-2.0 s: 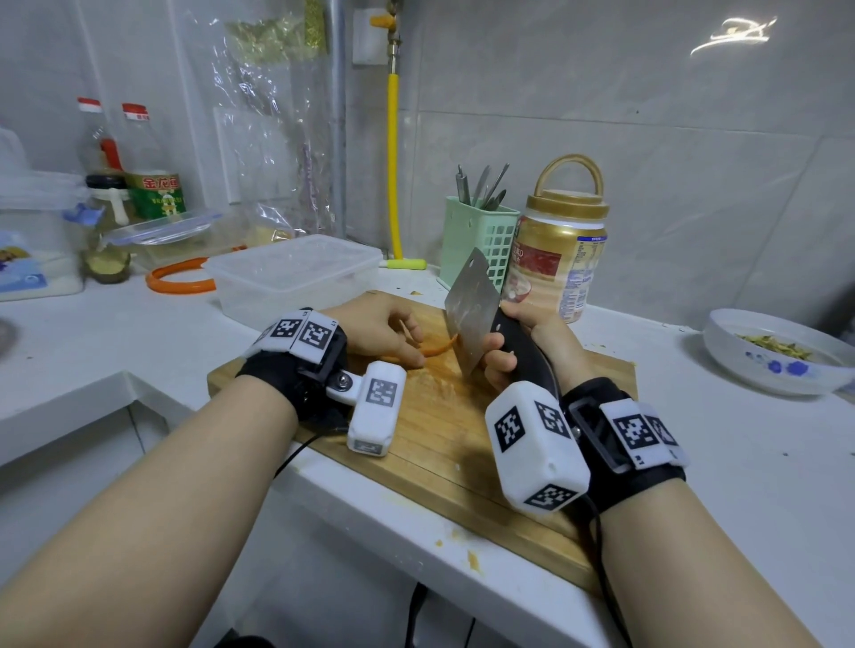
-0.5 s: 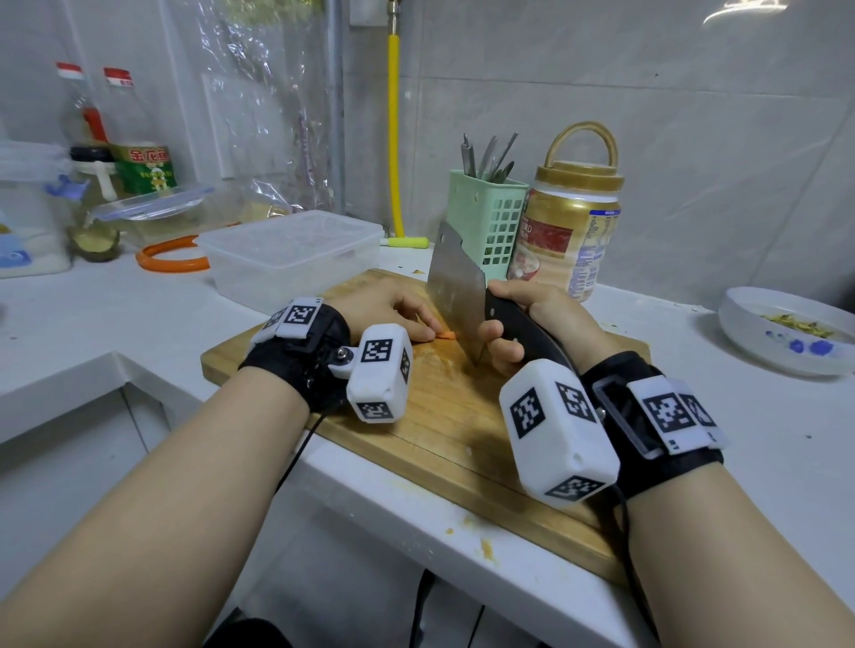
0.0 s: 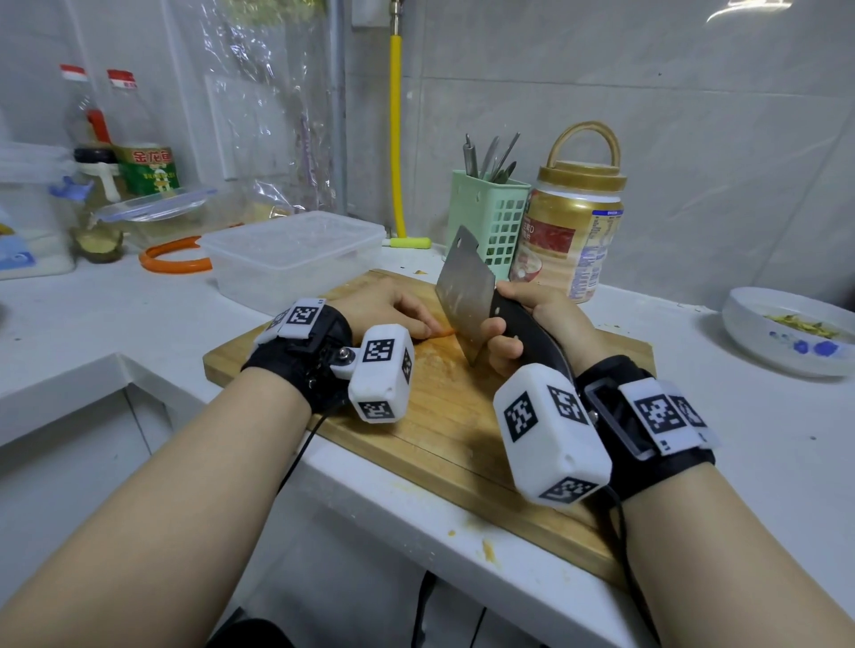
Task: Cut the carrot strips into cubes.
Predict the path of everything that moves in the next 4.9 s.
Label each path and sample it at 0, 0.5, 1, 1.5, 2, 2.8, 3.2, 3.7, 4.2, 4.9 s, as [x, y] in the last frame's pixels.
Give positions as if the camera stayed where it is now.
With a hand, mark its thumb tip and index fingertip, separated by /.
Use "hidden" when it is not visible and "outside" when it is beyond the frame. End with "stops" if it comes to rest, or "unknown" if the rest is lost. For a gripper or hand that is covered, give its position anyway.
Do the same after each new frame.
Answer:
cleaver with black handle: [477, 299] [471, 287] [468, 296] [461, 295] [475, 290] [462, 297] [465, 297] [465, 286] [454, 296] [461, 297]
right hand: [489, 287]/[489, 308] [489, 281]/[490, 301] [478, 288]/[476, 309] [468, 288]/[467, 305] [486, 282]/[484, 301] [472, 288]/[472, 309] [476, 288]/[474, 307] [477, 280]/[475, 301] [468, 290]/[465, 313] [472, 289]/[471, 307]

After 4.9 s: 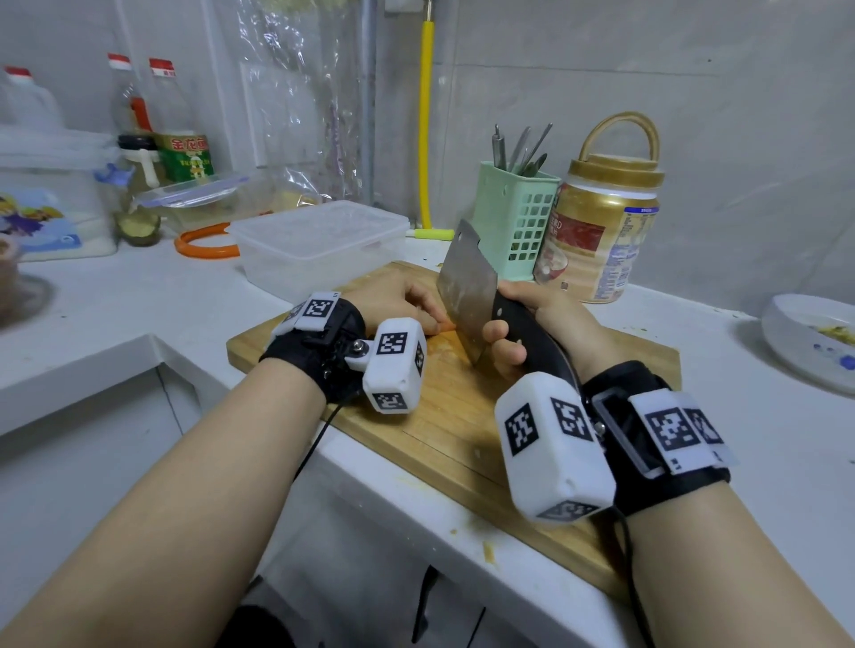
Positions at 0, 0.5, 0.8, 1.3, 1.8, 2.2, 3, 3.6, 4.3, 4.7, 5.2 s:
cleaver with black handle: [478, 294] [487, 294] [480, 281] [476, 288] [461, 287] [455, 282] [464, 276] [463, 278] [453, 282] [453, 284] [467, 274]
right hand: [490, 287]/[489, 304] [500, 281]/[496, 303] [492, 276]/[487, 295] [487, 283]/[483, 302] [465, 278]/[456, 292] [455, 277]/[455, 294] [474, 274]/[464, 293] [478, 272]/[475, 297] [459, 278]/[455, 294] [461, 281]/[457, 299] [475, 272]/[470, 289]

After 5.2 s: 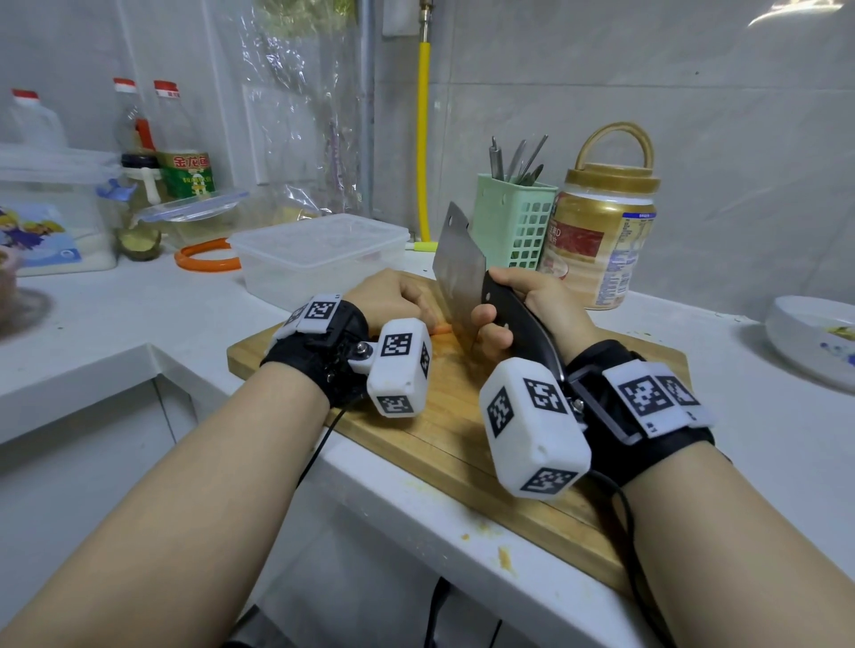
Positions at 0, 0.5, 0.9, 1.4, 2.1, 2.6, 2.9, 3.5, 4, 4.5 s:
cleaver with black handle: [470, 277] [464, 281] [460, 286] [474, 287] [463, 283] [456, 286] [455, 287] [465, 278] [459, 283] [458, 287]
right hand: [479, 273]/[474, 292] [473, 279]/[464, 296] [466, 283]/[460, 298] [485, 279]/[479, 299] [476, 278]/[469, 299] [464, 281]/[459, 301] [462, 284]/[455, 299] [476, 275]/[468, 295] [467, 281]/[460, 298] [468, 282]/[464, 302]

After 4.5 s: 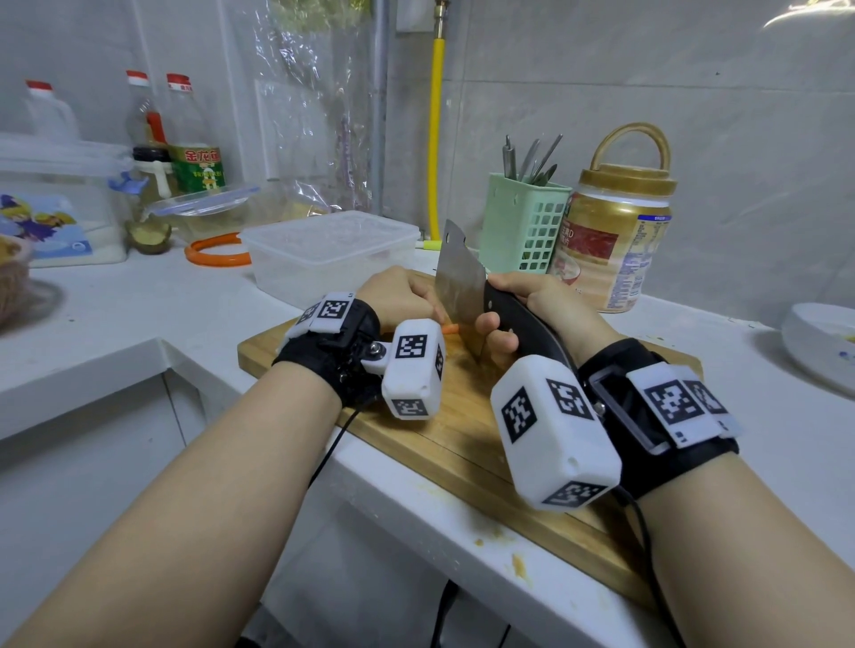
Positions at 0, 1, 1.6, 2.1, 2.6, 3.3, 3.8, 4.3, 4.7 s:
right hand: [482, 283]/[477, 303] [494, 277]/[487, 298] [477, 284]/[469, 295] [499, 283]/[490, 302] [498, 277]/[497, 299] [483, 282]/[476, 301] [490, 284]/[481, 302] [494, 277]/[485, 300] [486, 282]/[478, 303]

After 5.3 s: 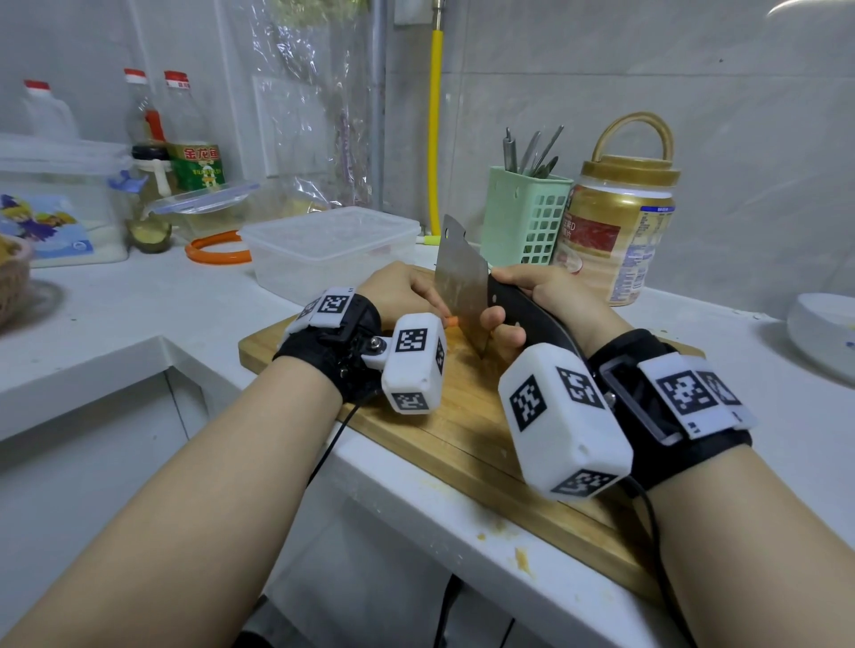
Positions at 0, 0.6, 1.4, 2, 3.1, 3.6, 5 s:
cleaver with black handle: [474, 283] [492, 279] [476, 284] [477, 283] [474, 278] [474, 283] [471, 274]
right hand: [484, 277]/[475, 296] [510, 269]/[509, 291] [489, 277]/[481, 300] [489, 277]/[483, 298] [488, 274]/[481, 297] [485, 277]/[479, 299] [487, 268]/[481, 291]

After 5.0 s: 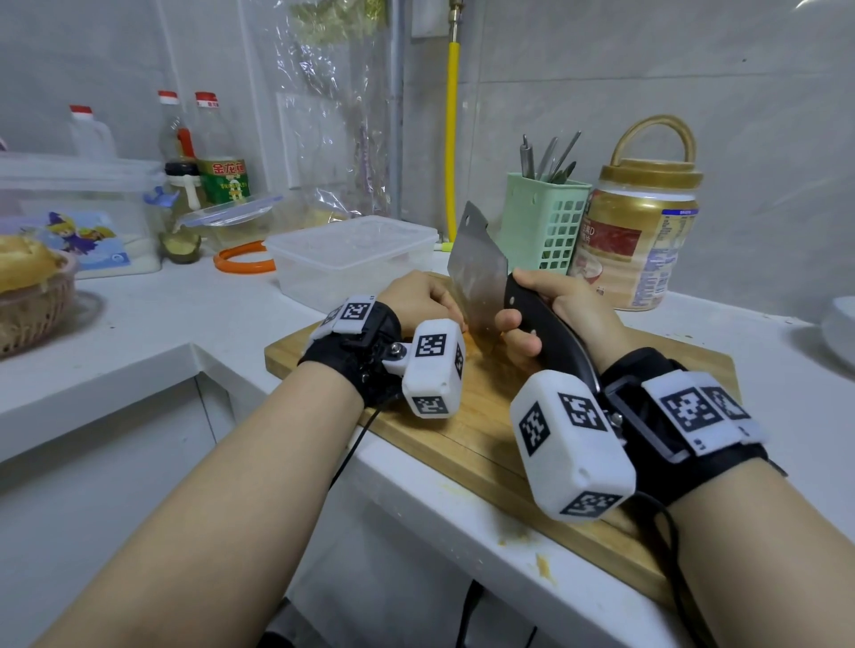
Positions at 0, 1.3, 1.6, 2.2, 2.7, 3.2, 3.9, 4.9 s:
cleaver with black handle: [490, 281] [491, 291] [507, 281] [576, 260] [599, 261] [622, 248] [617, 249] [528, 276]
carrot strip: hidden hidden hidden hidden [580, 336] [580, 336] [583, 341] [464, 290]
left hand: [460, 328]/[461, 329] [462, 328]/[463, 329] [454, 318]/[453, 322] [465, 328]/[460, 320] [505, 329]/[506, 319] [564, 330]/[550, 330] [564, 336]/[547, 328] [453, 297]/[443, 300]
right hand: [506, 274]/[500, 298] [503, 282]/[498, 306] [520, 273]/[513, 293] [588, 252]/[575, 269] [620, 250]/[611, 282] [649, 248]/[633, 267] [641, 250]/[624, 269] [554, 267]/[550, 289]

